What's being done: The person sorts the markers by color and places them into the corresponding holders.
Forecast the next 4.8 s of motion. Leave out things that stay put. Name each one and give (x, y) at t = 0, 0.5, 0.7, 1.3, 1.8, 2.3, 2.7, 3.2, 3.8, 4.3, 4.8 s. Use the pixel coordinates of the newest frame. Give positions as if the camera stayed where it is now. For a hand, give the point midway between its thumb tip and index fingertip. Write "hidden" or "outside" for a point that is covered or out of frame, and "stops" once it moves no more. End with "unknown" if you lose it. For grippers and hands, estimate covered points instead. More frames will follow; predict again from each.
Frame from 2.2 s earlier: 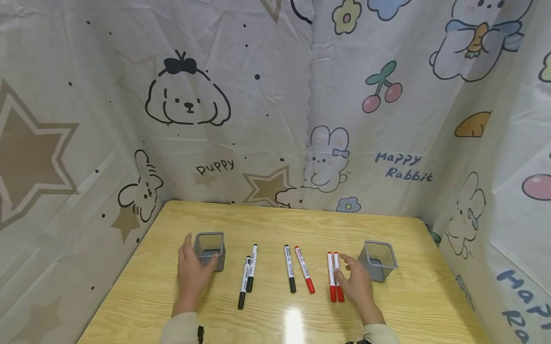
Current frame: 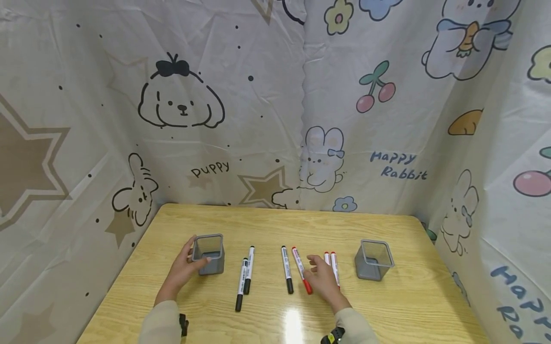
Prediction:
red-capped white marker: (302, 270) (302, 270) (302, 270) (302, 269) (303, 270) (301, 268) (299, 268) (292, 270) (279, 264) (270, 259) (259, 253)
right hand: (298, 260) (295, 259) (293, 260) (293, 258) (294, 261) (293, 258) (291, 257) (284, 261) (275, 256) (267, 253) (256, 247)

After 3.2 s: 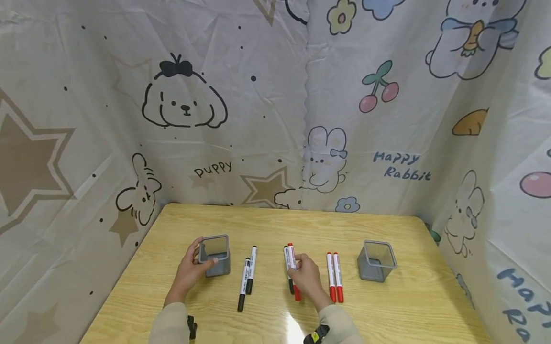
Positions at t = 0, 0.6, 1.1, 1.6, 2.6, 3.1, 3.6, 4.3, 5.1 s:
red-capped white marker: (294, 270) (281, 264) (273, 259) (261, 253) (240, 245) (229, 251) (222, 255) stops
right hand: (286, 261) (277, 257) (269, 253) (259, 248) (240, 243) (229, 246) (224, 249) (221, 252) (234, 256)

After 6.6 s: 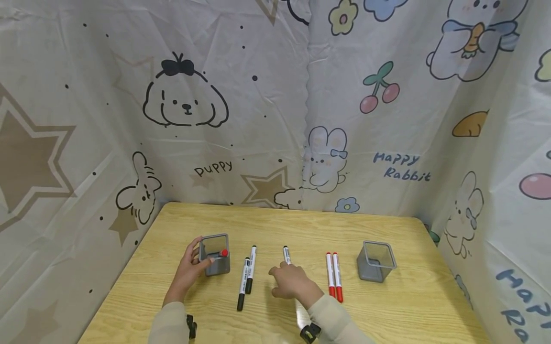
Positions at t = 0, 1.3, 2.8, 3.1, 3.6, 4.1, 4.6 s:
red-capped white marker: (331, 277) (331, 277) (326, 279) (324, 279) (323, 269) (318, 267) (310, 265)
right hand: (267, 279) (304, 273) (315, 273) (313, 271) (310, 261) (307, 259) (300, 255)

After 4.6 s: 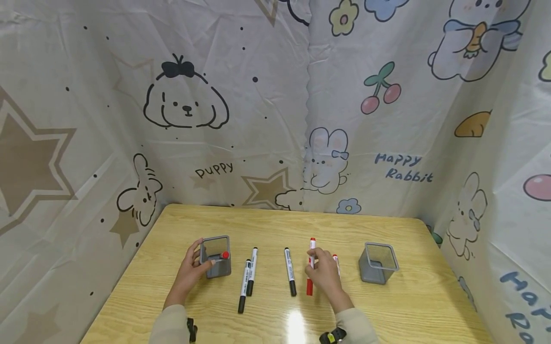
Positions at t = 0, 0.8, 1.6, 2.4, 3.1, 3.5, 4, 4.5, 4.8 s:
red-capped white marker: (311, 267) (295, 263) (287, 257) (273, 255) (262, 248) (256, 243) (249, 242) (244, 243) (240, 243)
right hand: (301, 257) (288, 253) (282, 244) (269, 246) (259, 243) (256, 239) (250, 237) (245, 240) (242, 240)

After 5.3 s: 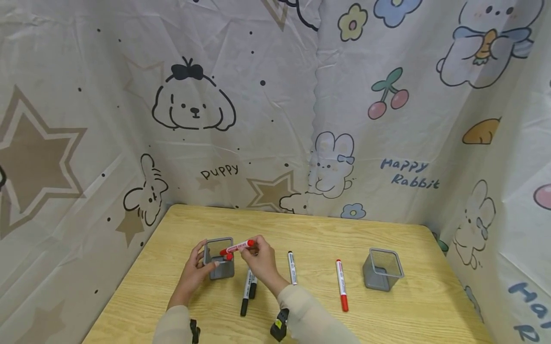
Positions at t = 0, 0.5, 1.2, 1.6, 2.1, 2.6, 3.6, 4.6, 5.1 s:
red-capped white marker: (238, 247) (233, 249) (226, 252) stops
right hand: (239, 244) (234, 246) (230, 246) (232, 246) (230, 258) (240, 268) (269, 268) (290, 272) (301, 273)

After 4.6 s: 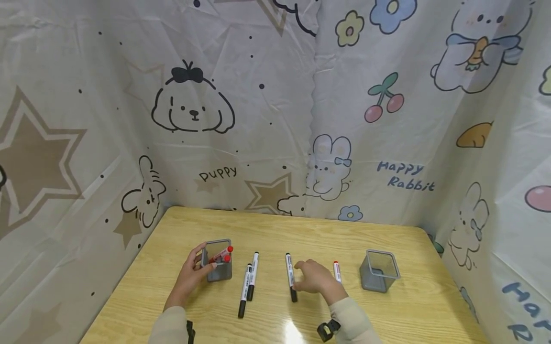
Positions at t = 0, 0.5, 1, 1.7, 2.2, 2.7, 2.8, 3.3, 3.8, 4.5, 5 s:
red-capped white marker: (338, 273) (338, 273) (338, 273) (338, 273) (340, 282) (338, 282) (338, 281) (334, 278) (331, 273) (317, 271) (308, 270)
right hand: (288, 273) (299, 274) (307, 274) (315, 275) (321, 277) (327, 274) (327, 274) (325, 270) (321, 264) (311, 262) (303, 259)

